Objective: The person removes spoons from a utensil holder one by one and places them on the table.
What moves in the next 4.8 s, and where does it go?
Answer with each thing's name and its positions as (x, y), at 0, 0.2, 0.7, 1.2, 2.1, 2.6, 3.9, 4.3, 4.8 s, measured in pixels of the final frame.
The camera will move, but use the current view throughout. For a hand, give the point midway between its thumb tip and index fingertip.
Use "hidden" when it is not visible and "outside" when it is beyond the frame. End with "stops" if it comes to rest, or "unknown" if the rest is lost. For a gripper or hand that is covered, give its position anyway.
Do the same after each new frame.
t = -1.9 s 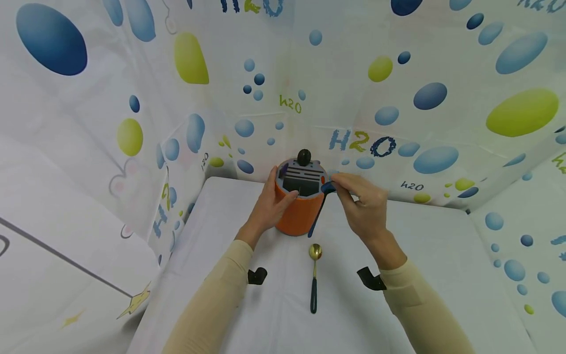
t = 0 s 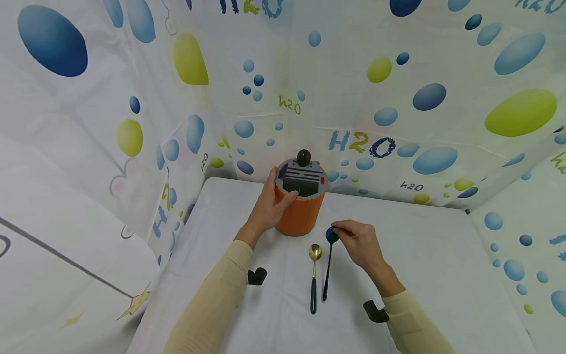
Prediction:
long blue metal spoon: (329, 263) (329, 267) (329, 272) (330, 276) (329, 279) stops
right hand: (326, 228) (326, 230) (325, 234) (325, 239) (324, 243) stops

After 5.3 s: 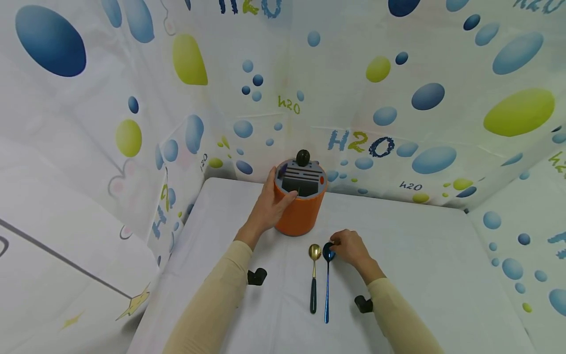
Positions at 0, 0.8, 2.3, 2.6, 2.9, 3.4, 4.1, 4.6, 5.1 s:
right hand: (323, 244) (320, 234) (315, 219) (315, 216) (315, 215) (313, 209) (311, 199) (311, 189) (308, 183)

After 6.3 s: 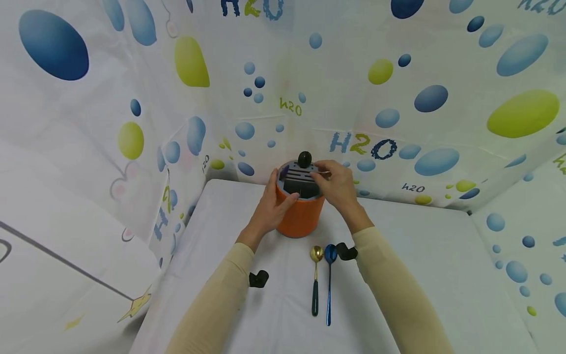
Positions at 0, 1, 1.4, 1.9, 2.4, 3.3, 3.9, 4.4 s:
right hand: (306, 168) (303, 161) (303, 160) (300, 154) stops

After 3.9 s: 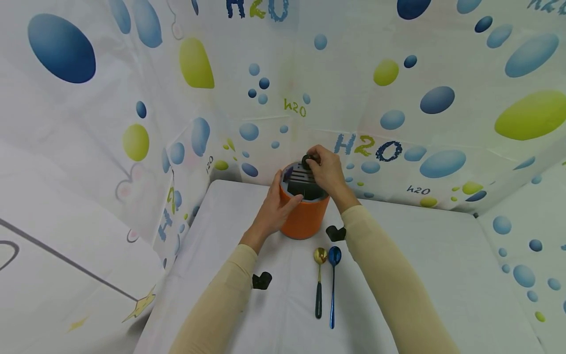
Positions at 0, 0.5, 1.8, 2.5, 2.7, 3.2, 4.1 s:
right hand: (300, 157) (301, 153) (309, 145) (312, 143) (312, 143) (314, 142) (318, 142)

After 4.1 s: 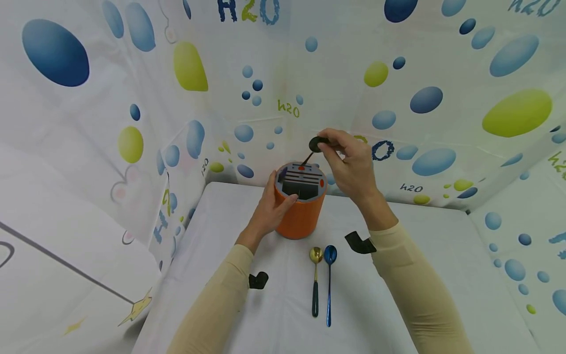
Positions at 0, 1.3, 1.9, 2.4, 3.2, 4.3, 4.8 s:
long black metal spoon: (308, 158) (316, 177) (316, 195) (316, 210) (318, 228) (333, 254) (339, 265)
right hand: (312, 142) (322, 153) (321, 166) (317, 178) (317, 195) (328, 217) (333, 226)

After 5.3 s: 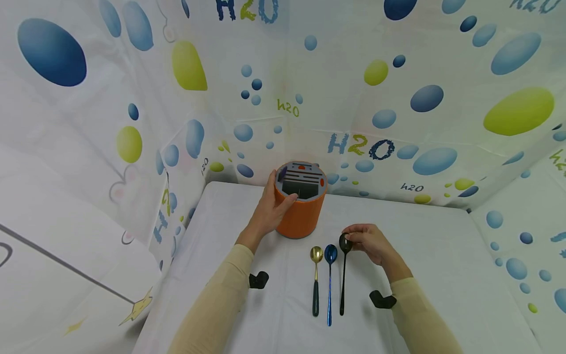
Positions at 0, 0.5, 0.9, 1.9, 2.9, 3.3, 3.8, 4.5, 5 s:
long black metal spoon: (344, 273) (345, 278) (346, 280) (346, 285) stops
right hand: (337, 235) (337, 239) (338, 242) (337, 247) (335, 251) (337, 252) (338, 253) (342, 251) (338, 242)

